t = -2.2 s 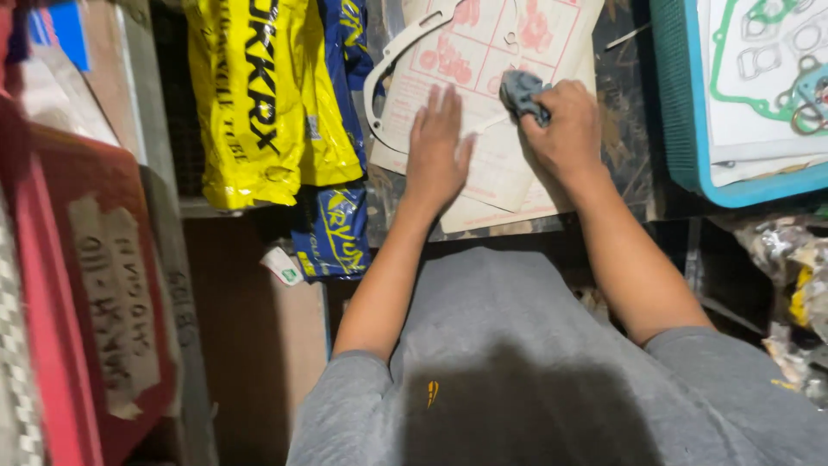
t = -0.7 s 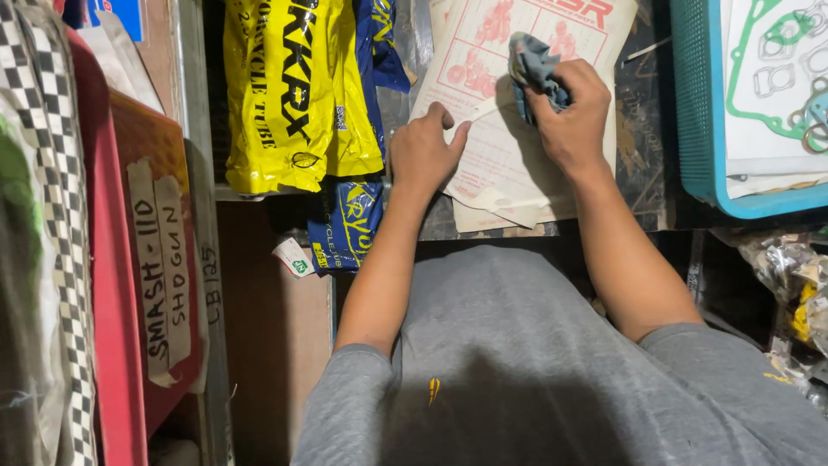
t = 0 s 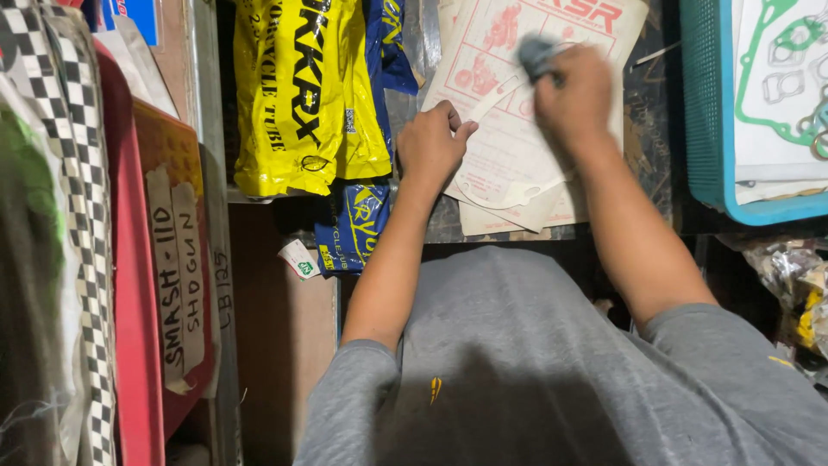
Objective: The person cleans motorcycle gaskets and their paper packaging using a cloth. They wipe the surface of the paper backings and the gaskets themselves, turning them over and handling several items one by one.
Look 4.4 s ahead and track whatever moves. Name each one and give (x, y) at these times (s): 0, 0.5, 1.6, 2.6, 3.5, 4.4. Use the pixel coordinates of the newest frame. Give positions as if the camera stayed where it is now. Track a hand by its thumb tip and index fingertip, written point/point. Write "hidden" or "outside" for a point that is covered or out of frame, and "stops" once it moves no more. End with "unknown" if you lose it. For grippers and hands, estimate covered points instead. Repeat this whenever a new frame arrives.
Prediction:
blue-grey cloth: (537, 57) (531, 53) (561, 32) (570, 17) (485, 127) (495, 120)
cream ring-shaped gasket: (524, 129) (528, 131) (534, 122) (541, 98) (554, 62) (542, 49)
left hand: (470, 127)/(451, 134) (472, 129)/(450, 136) (470, 129)/(449, 136) (474, 129)/(453, 124) (460, 126)/(484, 105) (474, 116)/(482, 89)
right hand: (548, 77)/(548, 69) (541, 77)/(541, 72) (571, 57)/(576, 52) (572, 37)/(582, 24) (485, 148)/(492, 134) (492, 145)/(498, 134)

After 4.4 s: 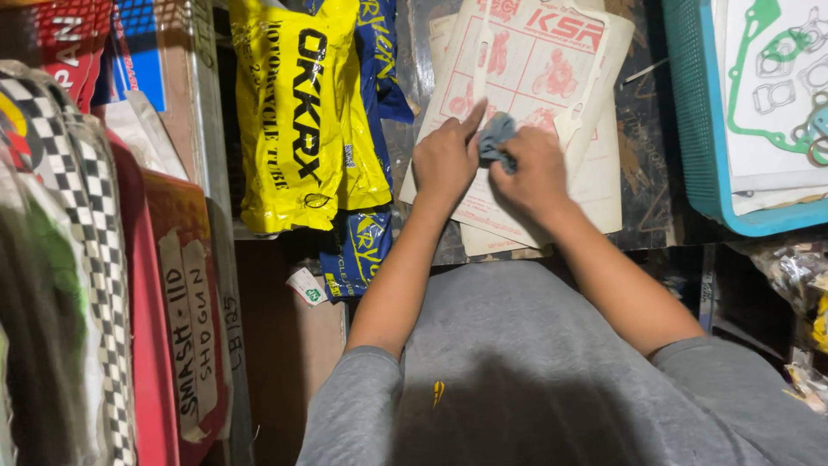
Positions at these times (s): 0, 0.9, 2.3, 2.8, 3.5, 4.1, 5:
blue-grey cloth: (497, 140) (532, 128) (555, 97) (544, 102) (573, 84) (563, 87) (593, 75)
cream ring-shaped gasket: (538, 71) (506, 69) (509, 86) stops
left hand: (476, 138)/(482, 111) (481, 140)/(477, 121) (479, 140)/(446, 93) (474, 141)/(445, 94) (473, 144)/(447, 94) (475, 142)/(449, 94) (452, 136)/(431, 105)
right hand: (495, 164)/(501, 153) (543, 148)/(552, 139) (557, 113)/(562, 105) (548, 124)/(552, 117) (573, 99)/(584, 105) (571, 111)/(573, 106) (595, 93)/(605, 81)

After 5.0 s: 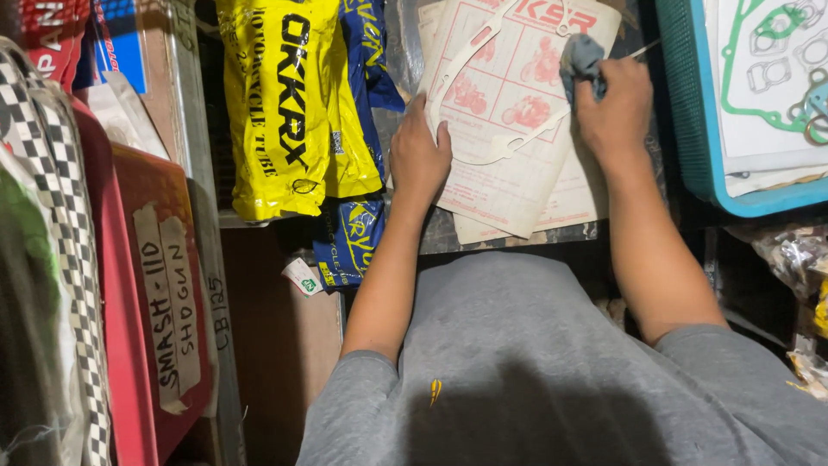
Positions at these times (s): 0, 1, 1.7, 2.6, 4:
blue-grey cloth: (582, 63) (542, 89) (517, 91) (549, 107) (578, 137)
cream ring-shaped gasket: (499, 78) (486, 86) (459, 72) (488, 62) (680, 16)
left hand: (442, 128)/(420, 96) (426, 100)/(437, 116) (419, 97)/(439, 111) (442, 117)/(445, 130) (582, 99)/(578, 103)
right hand: (584, 81)/(594, 69) (546, 104)/(554, 90) (482, 143)/(478, 118) (523, 137)/(508, 133) (635, 114)/(606, 133)

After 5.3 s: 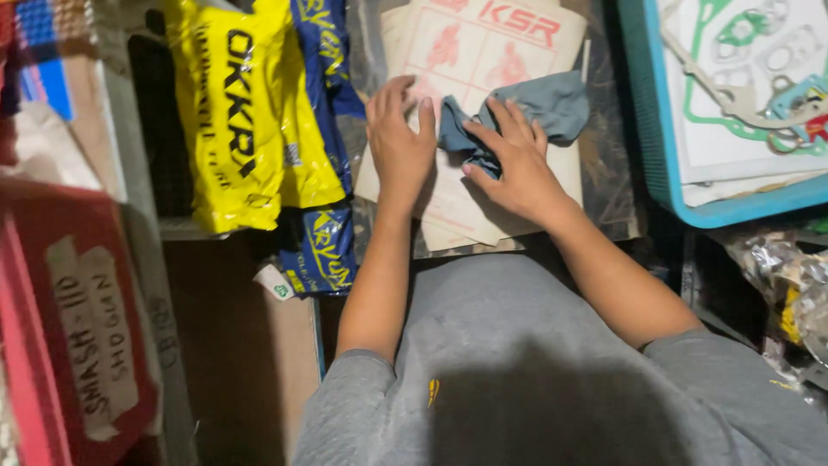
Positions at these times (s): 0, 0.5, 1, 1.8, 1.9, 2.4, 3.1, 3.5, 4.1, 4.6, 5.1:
blue-grey cloth: (515, 116) (490, 114) (465, 106) (444, 117) (451, 108) (443, 71) (494, 14) (467, 19) (470, 59) (458, 109) (507, 42)
red-printed KSR paper backing: (559, 175) (568, 157) (379, 93) (370, 91) stops
left hand: (427, 107)/(413, 80) (412, 128)/(398, 107) (411, 153)/(393, 107) (411, 165)/(405, 107) (421, 156)/(404, 106) (435, 155)/(424, 113) (448, 169)/(425, 114) (447, 168)/(423, 113) (455, 173)/(402, 93) (427, 166)/(410, 91) (436, 176)/(408, 99)
right hand: (470, 173)/(466, 127) (505, 138)/(490, 108) (473, 141)/(450, 111) (486, 120)/(468, 70) (474, 103)/(464, 70) (430, 98)/(423, 63) (485, 33)/(470, 7) (458, 36)/(447, 15) (459, 94)/(441, 64) (428, 151)/(423, 114) (495, 79)/(486, 41)

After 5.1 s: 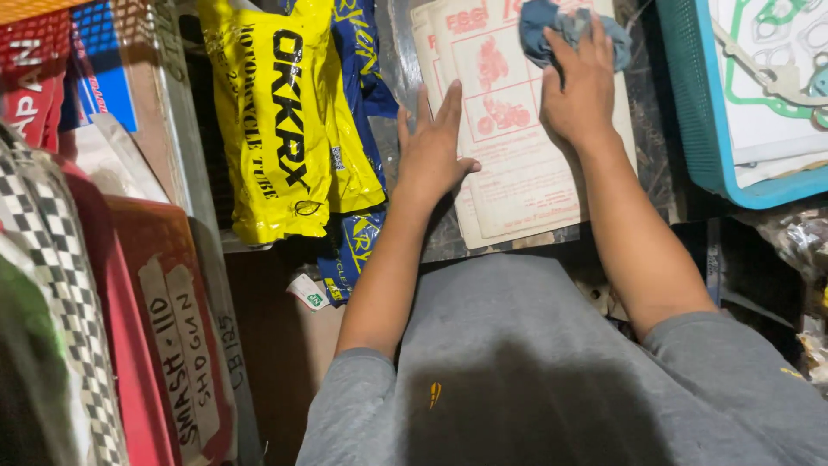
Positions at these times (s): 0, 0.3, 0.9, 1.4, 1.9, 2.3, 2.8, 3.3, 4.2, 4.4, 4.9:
blue-grey cloth: (569, 35) (513, 68) (522, 106) (551, 113) (576, 133) (546, 167) (587, 157) (622, 114) (605, 66) (598, 85) (623, 60)
red-printed KSR paper backing: (430, 58) (430, 58) (430, 58) (430, 58) (430, 58) (430, 58) (430, 58) (430, 58) (430, 58) (487, 224) (495, 248)
left hand: (472, 169)/(455, 86) (471, 173)/(445, 80) (475, 182)/(451, 82) (498, 148)/(456, 97) (488, 139)/(453, 96) (491, 144)/(456, 95) (490, 143)/(455, 95) (493, 144)/(460, 92) (482, 145)/(462, 86) (485, 139)/(442, 86) (484, 144)/(452, 107)
right hand: (549, 73)/(546, 32) (497, 113)/(477, 76) (529, 137)/(502, 115) (542, 149)/(530, 119) (553, 173)/(554, 136) (540, 204)/(521, 177) (578, 188)/(562, 166) (601, 149)/(613, 112) (585, 102)/(596, 62) (560, 118)/(570, 79) (604, 94)/(628, 54)

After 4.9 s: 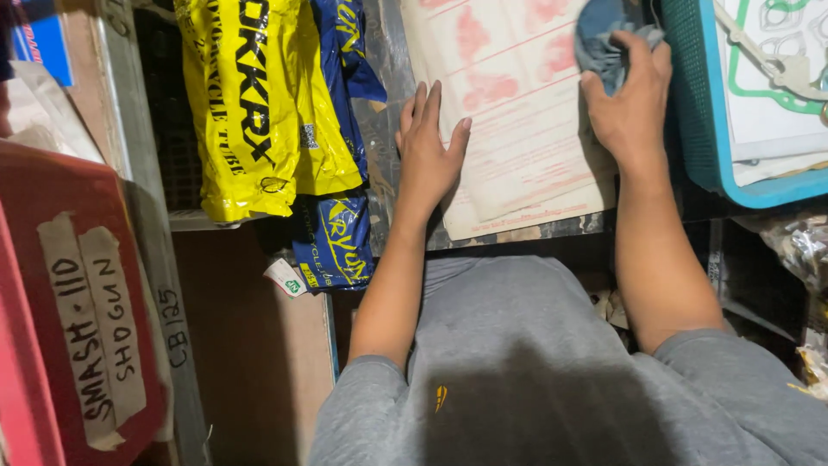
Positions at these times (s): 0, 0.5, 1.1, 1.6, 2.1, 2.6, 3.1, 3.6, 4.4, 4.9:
blue-grey cloth: (611, 41) (519, 139) (520, 98) (505, 60) (518, 86) (507, 152) (507, 145) (533, 51) (496, 119) (501, 90)
red-printed KSR paper backing: (520, 85) (475, 117) (473, 116) stops
red-printed KSR paper backing: (463, 220) (574, 128) stops
left hand: (468, 126)/(437, 87) (454, 123)/(426, 80) (480, 137)/(464, 84) (479, 129)/(460, 88) (475, 128)/(462, 90) (471, 128)/(457, 85) (466, 123)/(455, 83) stops
right hand: (591, 77)/(615, 36) (529, 173)/(522, 144) (510, 128)/(498, 85) (513, 75)/(521, 44) (496, 117)/(476, 97) (487, 199)/(467, 168) (477, 200)/(465, 157) (505, 97)/(502, 47) (469, 177)/(467, 123) (476, 148)/(477, 85)

